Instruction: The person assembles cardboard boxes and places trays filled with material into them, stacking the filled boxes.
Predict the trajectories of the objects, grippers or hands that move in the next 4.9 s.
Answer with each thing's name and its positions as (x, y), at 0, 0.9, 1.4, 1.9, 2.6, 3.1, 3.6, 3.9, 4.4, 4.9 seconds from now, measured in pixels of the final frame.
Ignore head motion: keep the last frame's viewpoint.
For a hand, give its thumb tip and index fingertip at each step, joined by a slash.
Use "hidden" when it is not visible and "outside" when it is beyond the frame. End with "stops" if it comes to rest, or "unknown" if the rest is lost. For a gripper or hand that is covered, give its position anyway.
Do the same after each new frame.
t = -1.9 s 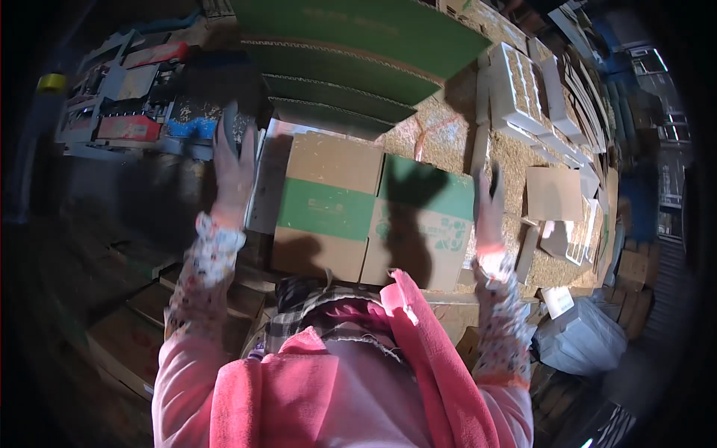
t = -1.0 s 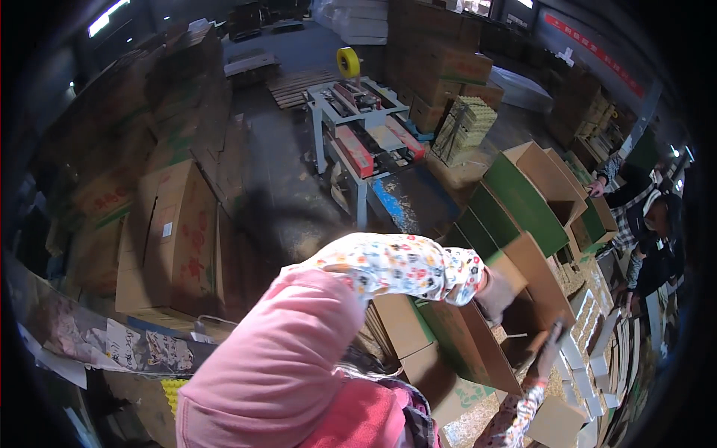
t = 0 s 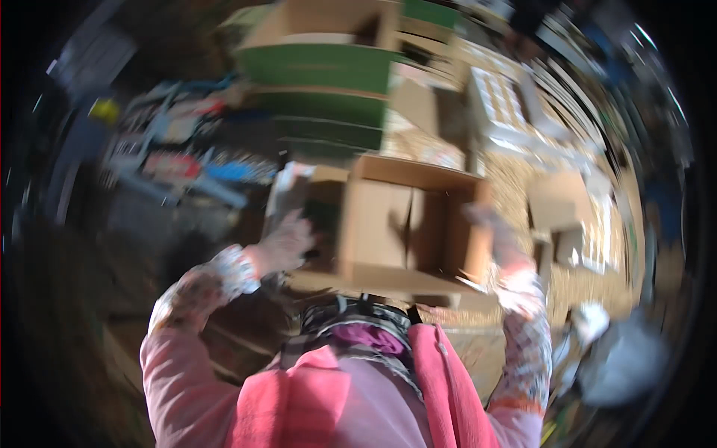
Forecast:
green and brown cardboard box: (414, 224) (390, 213) (393, 229) (417, 201) (405, 230) (405, 230) (403, 216) (519, 99) (326, 18) (321, 14)
green and brown cardboard box: (319, 241) (319, 241) (319, 241) (319, 241) (319, 241) (319, 241) (319, 241) (319, 241) (319, 241) (400, 234)
white foam tray of husks: (506, 185) (499, 202) (474, 187) (389, 222) (389, 222) hidden hidden hidden hidden hidden
thin cardboard liner sheet: (558, 199) (558, 199) (558, 199) (558, 199) (420, 184) (408, 227) (405, 223) (531, 94) (326, 26) hidden
left hand: (295, 261)/(309, 237) (331, 168)/(331, 148) (378, 137)/(377, 143) (341, 160)/(338, 148) (366, 118)/(364, 114) (417, 222)/(429, 209) (367, 208)/(356, 203) (284, 81)/(272, 66) (269, 109)/(271, 103) (324, 229)/(310, 195)
right hand: (473, 221)/(473, 207) (509, 222)/(509, 230) (543, 203)/(522, 192) (476, 198)/(504, 165) (449, 231)/(429, 218) (454, 233)/(444, 212) (452, 229)/(453, 212) (566, 168)/(558, 160) (437, 67)/(441, 50) (562, 253)/(539, 240)

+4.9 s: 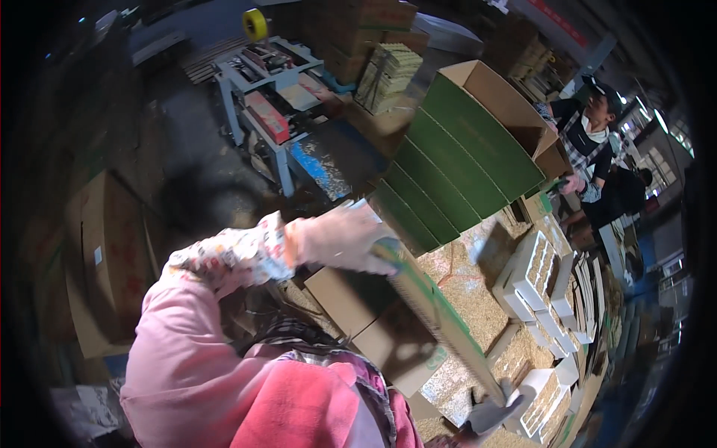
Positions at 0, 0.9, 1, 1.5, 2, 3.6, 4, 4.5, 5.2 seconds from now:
green and brown cardboard box: (435, 314) (447, 304) (439, 308) (440, 311) (413, 296) (427, 302) (433, 294) (435, 307) (536, 285)
thin cardboard liner sheet: hidden hidden hidden hidden hidden hidden (505, 292) (435, 296) (552, 262)
left hand: (395, 275)/(396, 243) (412, 349)/(416, 329) (422, 309)/(425, 254) (424, 284)/(420, 277) (412, 236)/(426, 219) (421, 245)/(427, 222) (434, 225)/(429, 209) (399, 304)/(402, 296) (453, 189)/(454, 175)
right hand: (520, 396)/(506, 380) (481, 306)/(509, 302) (484, 318)/(489, 303) (490, 351)/(479, 339) (455, 352)/(473, 338) (414, 403)/(425, 390) (489, 332)/(494, 325) (432, 327)/(439, 311) (520, 330)/(521, 323)

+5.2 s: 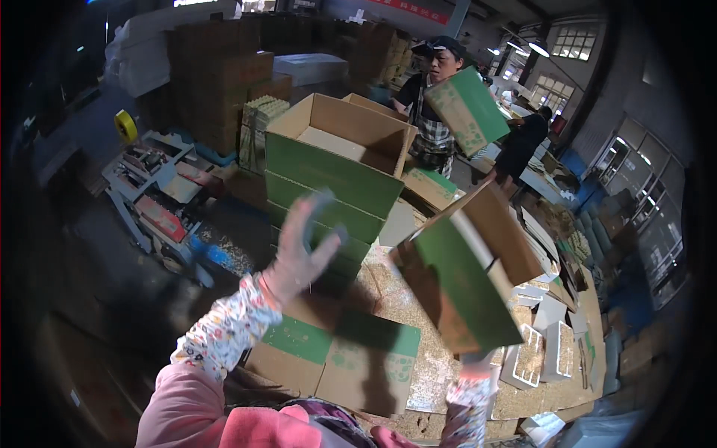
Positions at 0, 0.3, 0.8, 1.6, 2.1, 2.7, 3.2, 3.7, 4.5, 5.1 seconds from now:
green and brown cardboard box: (465, 269) (456, 153) (410, 136) (330, 116) stops
green and brown cardboard box: (333, 353) (333, 353) (334, 346) (393, 351) (365, 357) (354, 335) (346, 351) (380, 334) (371, 336) (366, 348)
white foam tray of husks: (487, 337) (487, 337) (487, 337) (487, 337) (487, 337) (487, 337) (487, 340) (459, 326) (372, 335) (370, 347)
left hand: (323, 232)/(320, 218) (279, 168)/(271, 154) (270, 350)/(244, 317) (391, 405)/(392, 391) (334, 340)/(309, 307) (332, 300)/(336, 270) (322, 301)/(332, 273) (356, 282)/(357, 269) (335, 293)/(340, 275) (335, 295)/(335, 285)
right hand: (474, 314)/(473, 306) (493, 227)/(487, 220) (391, 384)/(402, 379) (422, 324)/(461, 300) (399, 396)/(421, 355) (444, 331)/(430, 323) (483, 352)/(488, 370) (484, 376)/(491, 359) (413, 359)/(418, 344) (532, 272)/(533, 270)

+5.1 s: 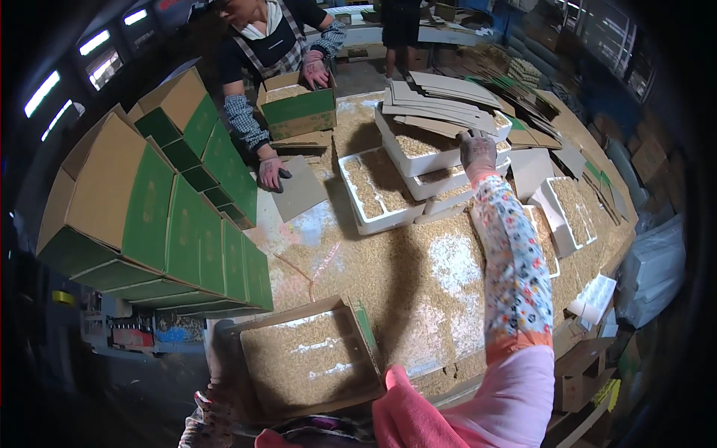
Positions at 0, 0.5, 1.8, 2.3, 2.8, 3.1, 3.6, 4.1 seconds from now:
green and brown cardboard box: (303, 358) (305, 349) (298, 361) (301, 350) (348, 66) (94, 135) hidden hidden
green and brown cardboard box: (337, 371) (337, 371) (337, 371) (337, 371) (337, 371) (337, 371) (334, 342) (357, 286)
thin cardboard liner sheet: (439, 119) (310, 216) (295, 361) (303, 346) hidden hidden hidden hidden
thin cardboard liner sheet: hidden hidden (408, 231) (426, 294) stops
thin cardboard liner sheet: hidden hidden (379, 215) (375, 301) stops
left hand: (235, 330)/(231, 320) (234, 325)/(227, 313) (301, 379)/(300, 357) (264, 355)/(264, 349) (65, 257)/(53, 257) (79, 244)/(66, 243) (240, 411)/(212, 386) (274, 398)/(256, 392)
right hand: (464, 144)/(463, 141) (325, 277)/(339, 267) (460, 246)/(472, 234) (336, 335)/(339, 313) (455, 135)/(427, 124) (159, 89)/(167, 95) (390, 387)/(400, 365) (345, 296)/(348, 270)

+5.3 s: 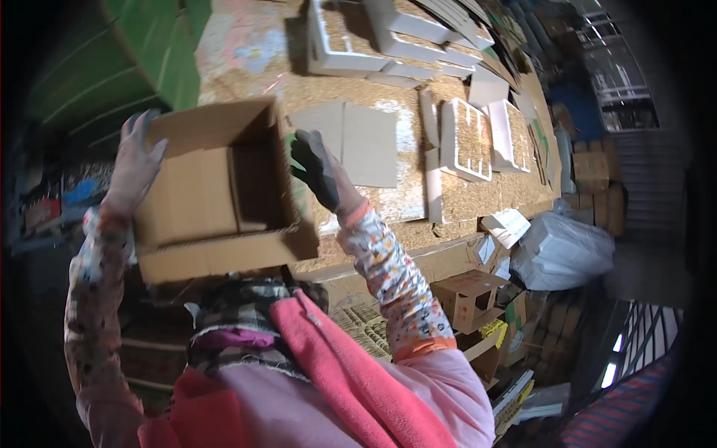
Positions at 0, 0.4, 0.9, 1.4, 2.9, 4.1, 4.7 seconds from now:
green and brown cardboard box: (215, 174) (197, 207) (217, 171) (242, 205) (236, 180) outside hidden
white foam tray of husks: (467, 140) (469, 136) (385, 131) (264, 137) hidden hidden hidden
thin cardboard liner sheet: (370, 146) (370, 146) hidden hidden (239, 176) hidden hidden
left hand: (159, 148)/(151, 114) (130, 174)/(124, 144) (161, 120)/(143, 104) (157, 123)/(168, 111) (162, 149)/(154, 113) unknown
right hand: (326, 155)/(316, 137) (479, 155)/(467, 156) (436, 191)/(423, 177) (326, 164)/(320, 135) (275, 211)/(268, 209) outside (293, 70)/(303, 51)

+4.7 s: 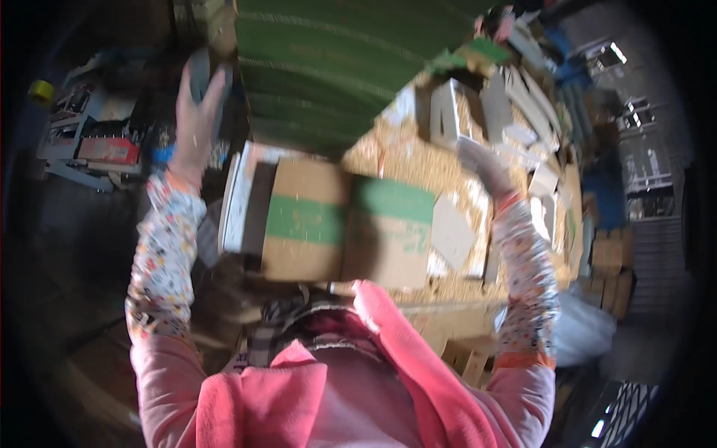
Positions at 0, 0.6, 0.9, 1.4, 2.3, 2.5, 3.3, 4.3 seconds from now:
green and brown cardboard box: (347, 224) (411, 247) (476, 257) (471, 244) (470, 241) (456, 250) (454, 245) (448, 229)
white foam tray of husks: (543, 218) (543, 218) (543, 218) (543, 218) (543, 218) (543, 218) hidden (449, 226)
left hand: (211, 96)/(196, 82) (369, 261)/(331, 253) (468, 249)/(448, 242) (498, 287)/(467, 277) (413, 278)/(433, 263) (448, 208)/(425, 173) (423, 212)/(415, 182) (406, 169)/(414, 173)
right hand: (455, 153)/(451, 136) (456, 267)/(462, 253) (548, 233)/(544, 223) (503, 200)/(519, 183) (509, 229)/(497, 222) (485, 232)/(473, 217) (545, 217)/(538, 215) (470, 250)/(472, 227)

